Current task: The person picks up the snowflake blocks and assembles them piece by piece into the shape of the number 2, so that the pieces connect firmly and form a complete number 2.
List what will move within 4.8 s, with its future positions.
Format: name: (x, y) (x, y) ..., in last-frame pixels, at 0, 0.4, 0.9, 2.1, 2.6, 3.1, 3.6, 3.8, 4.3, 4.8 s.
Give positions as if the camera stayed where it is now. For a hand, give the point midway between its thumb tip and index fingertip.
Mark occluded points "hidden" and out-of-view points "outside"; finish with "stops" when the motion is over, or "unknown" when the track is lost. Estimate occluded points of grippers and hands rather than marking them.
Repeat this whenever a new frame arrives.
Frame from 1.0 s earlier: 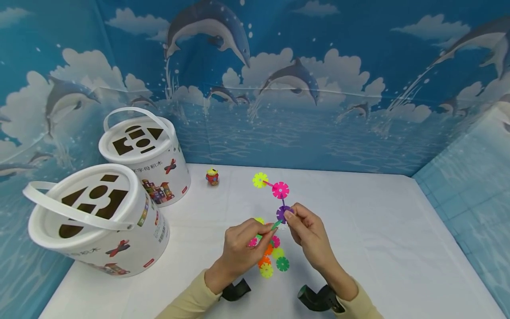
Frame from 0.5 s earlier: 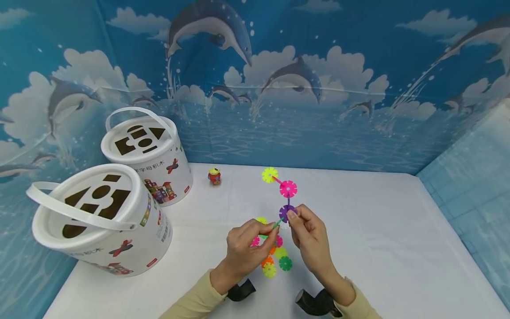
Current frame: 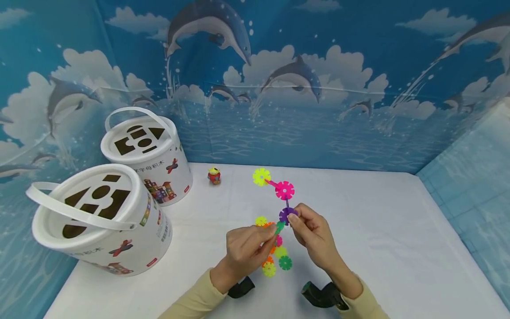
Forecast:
multicolored snowflake block chain: (284, 191) (283, 191) (312, 176) (300, 182) (291, 185) (282, 191) (282, 192) (280, 193) (278, 190) (281, 188)
green snowflake block: (279, 228) (278, 229) (271, 214) (262, 233) stops
pink snowflake block: (255, 241) (255, 241) (255, 241) (250, 236) (265, 220) (274, 222) (274, 226) (273, 227) (274, 224) (284, 219)
left hand: (285, 233) (283, 235) (276, 217) (260, 237) (271, 220) (282, 225) (285, 229) (283, 230) stops
right hand: (299, 223) (297, 225) (321, 208) (314, 213) (304, 215) (296, 220) (293, 223) (290, 224) (289, 223) (299, 212)

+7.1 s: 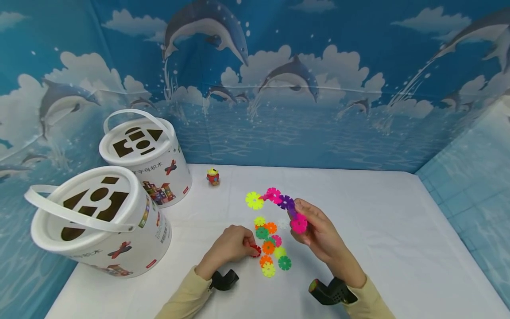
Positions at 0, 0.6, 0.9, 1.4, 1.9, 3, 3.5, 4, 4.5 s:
multicolored snowflake block chain: (282, 200) (281, 199) (280, 198) (280, 198) (286, 194) (284, 195) (280, 192) (284, 180) (285, 185)
pink snowflake block: (299, 224) (296, 221) (294, 221) (290, 221) (287, 218) (281, 215) (277, 209) (294, 199) (302, 202)
red snowflake block: (255, 251) (284, 241) (284, 240) (285, 237) (280, 231) (275, 226) (272, 218) (296, 213) (309, 215)
left hand: (264, 252) (289, 241) (290, 239) (290, 235) (285, 230) (281, 222) (277, 217) (286, 224) (285, 254)
right hand: (304, 211) (303, 211) (301, 210) (298, 210) (300, 211) (297, 214) (284, 223) (303, 212) (315, 212)

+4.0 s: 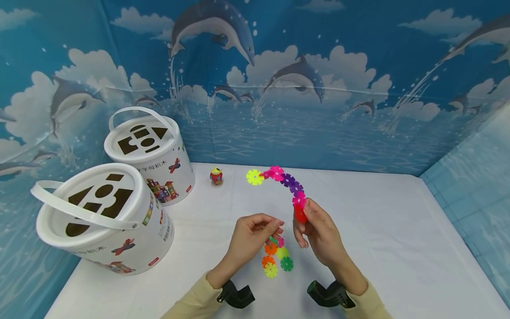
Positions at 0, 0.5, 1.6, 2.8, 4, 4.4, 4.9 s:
multicolored snowflake block chain: (288, 181) (289, 186) (290, 186) (291, 186) (292, 187) (292, 189) (294, 191)
red snowflake block: (300, 214) (314, 216) (304, 219) (300, 218) (294, 216) (289, 216) (289, 218)
green snowflake block: (273, 240) hidden (270, 241) (266, 228) (278, 225) stops
left hand: (289, 225) (288, 255) (280, 244) (274, 230) (285, 228) stops
right hand: (308, 213) (320, 214) (312, 217) (310, 219) (305, 216) (300, 217) (297, 221)

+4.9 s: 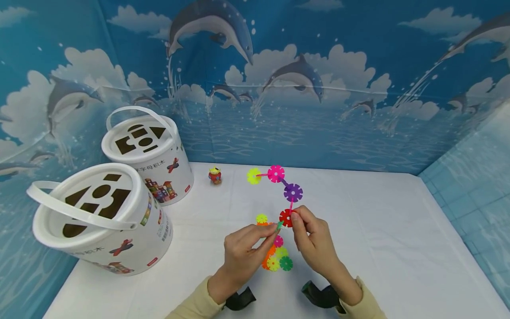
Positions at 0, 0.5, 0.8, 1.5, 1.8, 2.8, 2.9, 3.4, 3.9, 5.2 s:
multicolored snowflake block chain: (292, 191) (290, 190) (286, 188) (304, 177) (306, 176) (311, 176) (311, 176) (309, 178) (305, 177) (289, 188)
pink snowflake block: (292, 206) (288, 203) (286, 201) (305, 188) (307, 188) (315, 191) (314, 191) (312, 193) (307, 190) (292, 201)
red snowflake block: (288, 218) (285, 216) (284, 213) (303, 200) (304, 200) (314, 204) (313, 204) (311, 205) (305, 203) (293, 213)
green snowflake block: (278, 227) (277, 223) (277, 221) (294, 210) (297, 210) (312, 218) (312, 218) (308, 219) (302, 213) (287, 224)
yellow snowflake block: (273, 264) (273, 264) (273, 264) (273, 264) (274, 263) (269, 262) (268, 261) (280, 253) (285, 235) (282, 235)
left hand: (287, 231) (285, 227) (284, 227) (286, 252) (282, 264) (277, 265) (276, 262) (288, 257) (293, 234) (285, 235)
right hand: (296, 221) (293, 221) (292, 218) (310, 206) (312, 206) (322, 206) (321, 207) (320, 207) (316, 207) (300, 219)

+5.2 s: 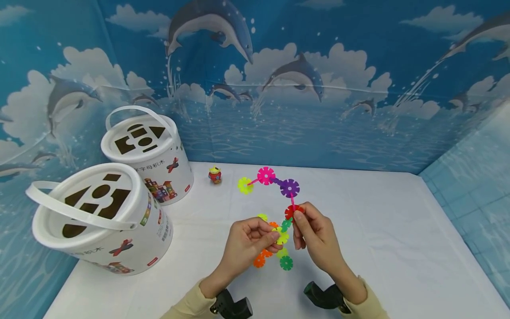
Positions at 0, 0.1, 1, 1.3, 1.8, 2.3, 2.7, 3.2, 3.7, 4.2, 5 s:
multicolored snowflake block chain: (289, 188) (289, 189) (277, 177) (282, 176) (301, 166) (300, 165) (293, 167) (296, 166) (293, 168) (298, 165) (302, 172)
pink snowflake block: (292, 201) (291, 202) (281, 188) (285, 187) (303, 176) (303, 175) (300, 175) (302, 177) (300, 179) (301, 176) (303, 181)
red snowflake block: (293, 213) (293, 213) (283, 200) (288, 198) (304, 188) (306, 186) (306, 186) (305, 187) (303, 190) stops
green snowflake block: (287, 224) (286, 225) (276, 210) (281, 208) (297, 197) (300, 197) (305, 199) (302, 201) (300, 204) (294, 197) (295, 197)
yellow snowflake block: (281, 236) (281, 237) (270, 218) (272, 216) (287, 203) (291, 206) (301, 213) (296, 214) (293, 216) (285, 203) (287, 202)
left hand: (285, 235) (285, 235) (276, 216) (277, 214) (281, 239) (270, 261) (267, 262) stops
right hand: (300, 219) (299, 219) (284, 222) (285, 221) (300, 208) (304, 210) (309, 212) (305, 213) (303, 215) (298, 207) (299, 204)

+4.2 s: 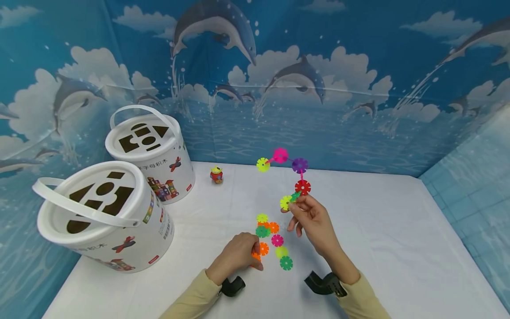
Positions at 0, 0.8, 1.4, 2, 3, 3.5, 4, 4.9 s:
red snowflake block: (303, 187) (303, 191) (302, 189) (301, 185) (300, 194) (297, 196) (298, 198) (305, 181)
green snowflake block: (295, 197) (296, 198) (295, 197) (295, 193) (291, 204) (289, 205) (289, 208) (298, 190)
yellow snowflake block: (287, 203) (288, 202) (287, 202) (285, 202) (281, 211) (278, 213) (278, 215) (289, 196)
orange snowflake block: (256, 256) (256, 257) (262, 245) (268, 217) (270, 222) (270, 225) (271, 227) (283, 205)
left hand: (267, 263) (267, 263) (273, 245) (274, 220) (276, 226) (276, 230) (276, 233) (280, 230)
right hand: (299, 207) (300, 204) (298, 205) (297, 207) (293, 217) (290, 222) (291, 225) (300, 203)

